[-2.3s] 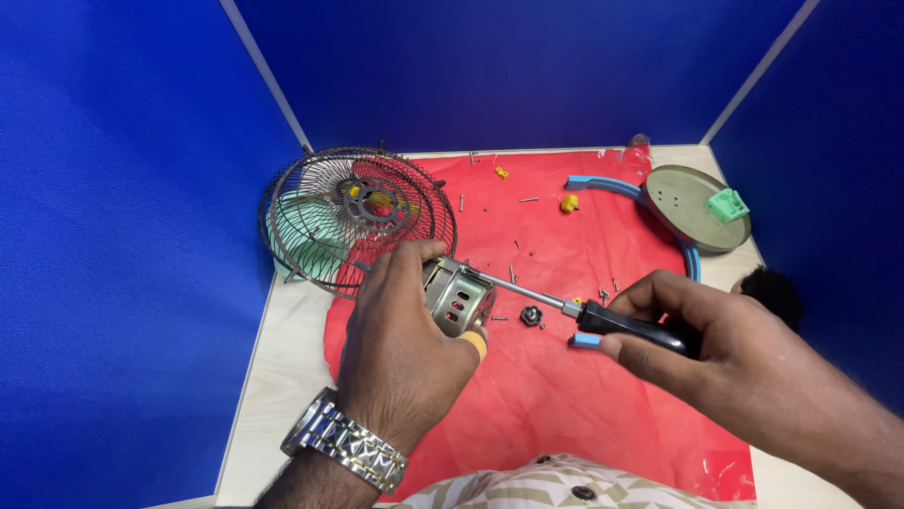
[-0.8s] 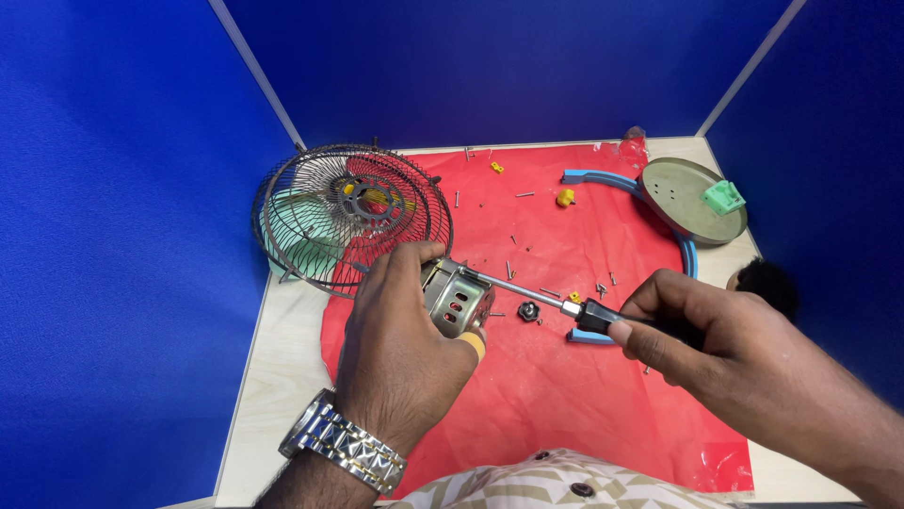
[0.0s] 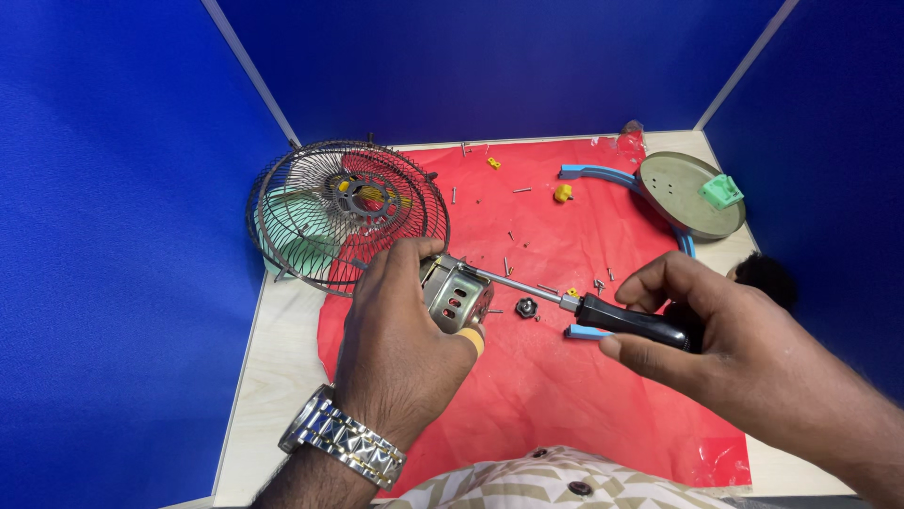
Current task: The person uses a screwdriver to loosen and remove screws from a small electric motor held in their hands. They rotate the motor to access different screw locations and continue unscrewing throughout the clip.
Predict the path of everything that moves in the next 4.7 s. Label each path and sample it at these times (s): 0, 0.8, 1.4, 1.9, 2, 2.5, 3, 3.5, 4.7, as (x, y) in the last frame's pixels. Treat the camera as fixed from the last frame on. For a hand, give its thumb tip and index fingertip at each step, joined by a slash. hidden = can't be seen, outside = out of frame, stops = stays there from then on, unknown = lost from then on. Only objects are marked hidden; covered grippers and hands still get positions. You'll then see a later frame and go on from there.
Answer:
small metal electric motor: (453, 294) (454, 290) (457, 276) (456, 265) (456, 265) (447, 267) (432, 255) (426, 258) (436, 271)
black-handled screwdriver: (578, 305) (579, 297) (593, 283) (588, 280) (584, 287) (574, 281) (557, 266) (548, 271) (557, 286)
left hand: (471, 325)/(432, 241) (469, 324)/(431, 237) (473, 312)/(434, 230) (474, 298)/(431, 216) (476, 295)/(435, 215) (466, 293)/(426, 218) (451, 287)/(413, 216) (452, 283)/(410, 218) (462, 299)/(418, 221)
right hand: (622, 351)/(632, 322) (624, 334)/(639, 318) (656, 317)/(666, 315) (642, 305)/(654, 309) (611, 318)/(619, 289) (609, 330)/(612, 280) (589, 316)/(606, 272) (574, 307)/(586, 270) (578, 328)/(594, 295)

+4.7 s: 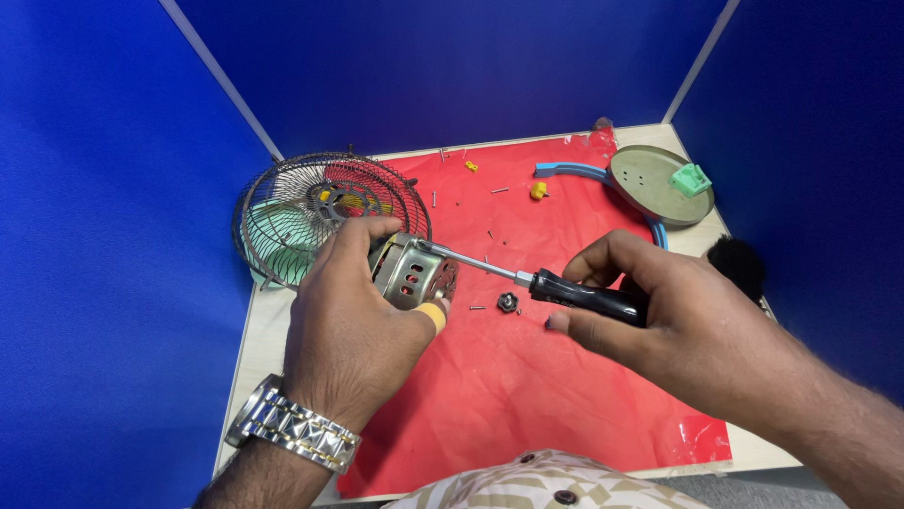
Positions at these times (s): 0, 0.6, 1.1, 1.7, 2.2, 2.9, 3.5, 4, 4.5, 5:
right hand: (555, 321)/(569, 289) (572, 324)/(591, 297) (574, 324)/(590, 292) (571, 311)/(588, 301) (577, 311)/(595, 307) (576, 314)/(590, 310) (579, 310)/(587, 314) (580, 306)/(590, 308) (581, 311)/(593, 300) (583, 323)/(593, 298)

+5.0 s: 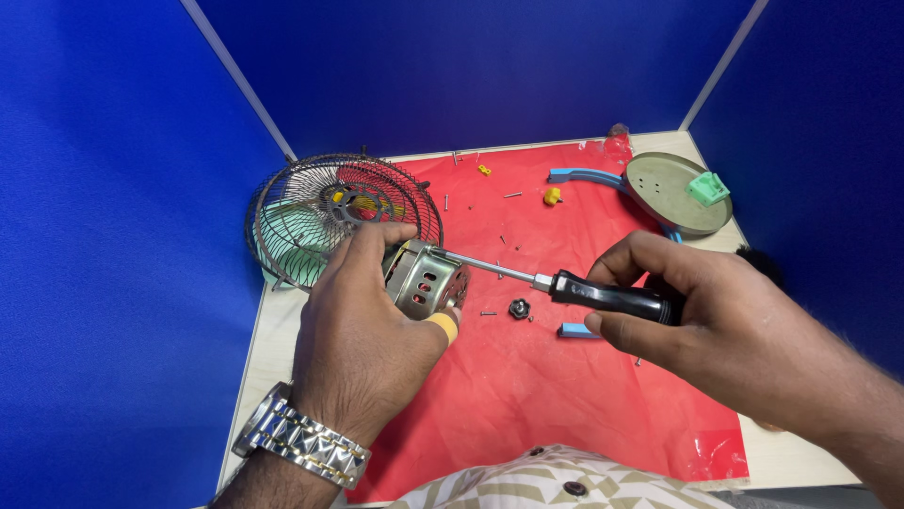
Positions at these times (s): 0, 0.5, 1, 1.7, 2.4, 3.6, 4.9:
right hand: (594, 327)/(605, 302) (591, 325)/(603, 289) (587, 328)/(600, 294) (596, 315)/(604, 318) (593, 332)/(609, 309) (585, 320)/(596, 312) (576, 319)/(577, 300)

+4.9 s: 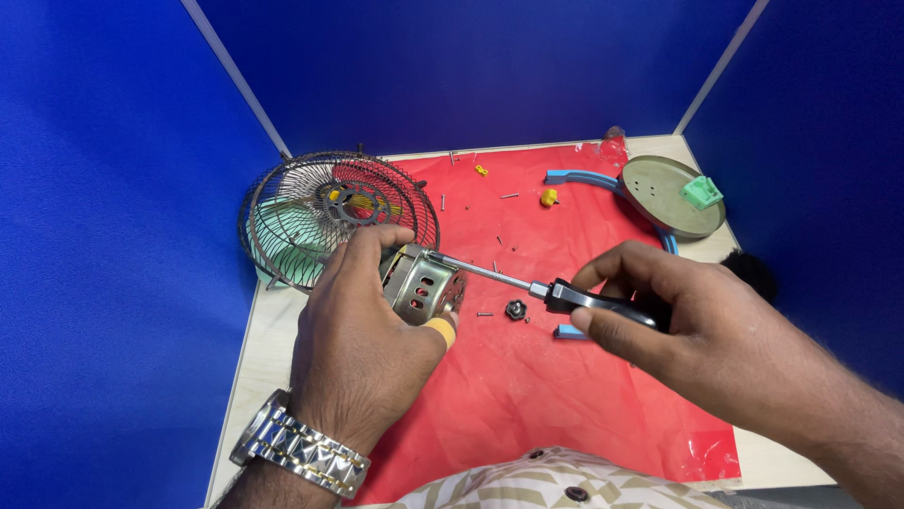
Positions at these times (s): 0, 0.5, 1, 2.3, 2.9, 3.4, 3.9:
small metal electric motor: (422, 286) (423, 286) (423, 285) (424, 290) (436, 289) (441, 293) (442, 293)
black-handled screwdriver: (547, 294) (548, 296) (547, 295) (551, 295) (565, 302) (566, 315) (568, 316)
left hand: (444, 314)/(402, 229) (445, 315)/(402, 230) (447, 317)/(403, 231) (445, 320)/(407, 234) (456, 323)/(421, 232) (456, 323)/(426, 244) (454, 324)/(429, 239)
right hand: (575, 322)/(575, 302) (592, 318)/(597, 319) (583, 317)/(595, 324) (590, 337)/(589, 308) (598, 342)/(604, 310) (597, 348)/(606, 338) (596, 355)/(587, 325)

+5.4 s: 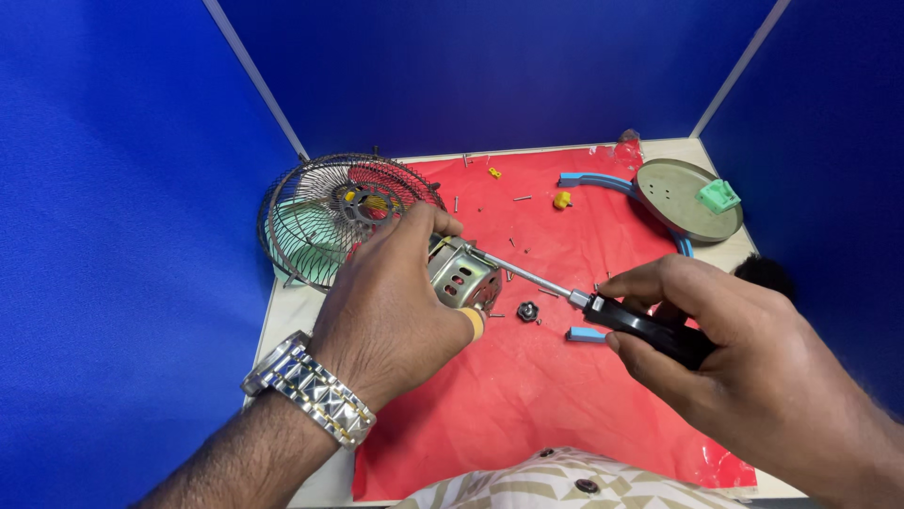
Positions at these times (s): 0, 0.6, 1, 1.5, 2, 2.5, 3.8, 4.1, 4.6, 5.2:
small metal electric motor: (462, 277) (469, 291) (470, 292) (475, 296) (491, 316) (485, 300) (479, 357) stops
black-handled screwdriver: (588, 304) (588, 331) (580, 318) (590, 310) (541, 306) (545, 293) (526, 266) (528, 270) (544, 265) (570, 292)
long silver screw: (455, 204) (455, 204) (455, 204) (455, 204) (455, 204) (455, 204) hidden hidden (472, 233) (517, 298)
left hand: (475, 310)/(450, 230) (475, 329)/(458, 246) (478, 328)/(451, 247) (486, 335)/(453, 256) (517, 362)/(470, 297) (503, 332)/(469, 293) (431, 241)/(432, 225) (416, 241)/(419, 230) (481, 251)/(472, 239) (510, 312)/(514, 306)
right hand: (615, 341)/(610, 299) (637, 360)/(630, 334) (609, 354)/(615, 325) (611, 330)/(607, 325) (534, 317)/(527, 332) (537, 307)/(529, 315) (506, 277)/(498, 286) (507, 281)/(498, 289) (520, 273)/(513, 287) (542, 317)/(542, 326)

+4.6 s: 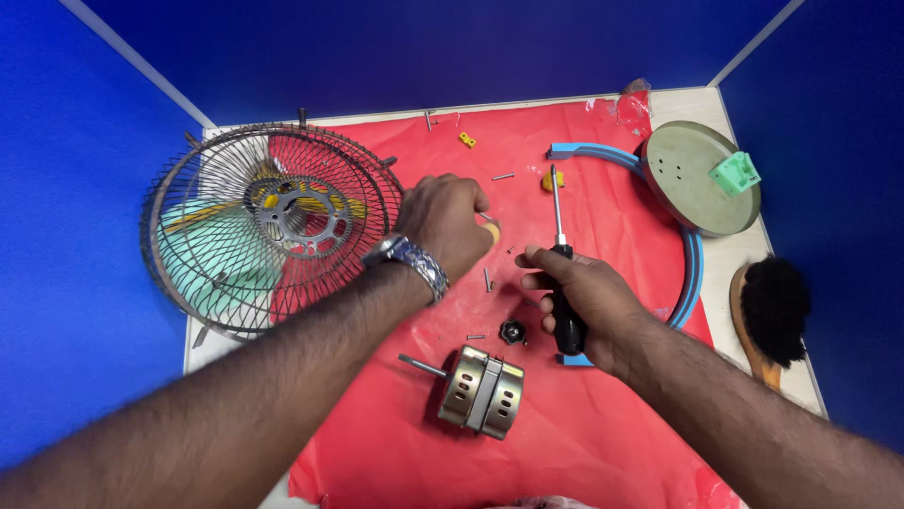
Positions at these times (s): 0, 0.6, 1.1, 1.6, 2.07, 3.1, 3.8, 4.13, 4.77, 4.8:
small metal electric motor: (482, 392) (482, 392) (482, 392) (514, 366) (507, 344) (512, 326) (502, 310) (499, 302) stops
black-handled screwdriver: (561, 246) (594, 288) (590, 297) (572, 295) (579, 303) (570, 305) (576, 262) (567, 249) (552, 249) (552, 249)
long silver screw: (487, 218) (547, 320) (552, 340) (537, 347) (549, 350) hidden hidden hidden hidden hidden
left hand: (490, 226)/(480, 210) (523, 306)/(527, 297) (529, 312)/(529, 314) (509, 313)/(506, 349) (469, 312)/(479, 330) (488, 297)/(479, 312) (470, 274)/(470, 279) (467, 268)/(466, 259) (480, 265)/(470, 271) (481, 265)/(470, 272)
right hand: (534, 254)/(524, 268) (559, 315)/(557, 323) (562, 313)/(545, 332) (539, 335)/(539, 330) (544, 332)/(541, 327) (536, 329)/(537, 329) (550, 281)/(547, 284) (544, 273)/(542, 276) (530, 275)/(533, 281) (529, 274)/(532, 280)

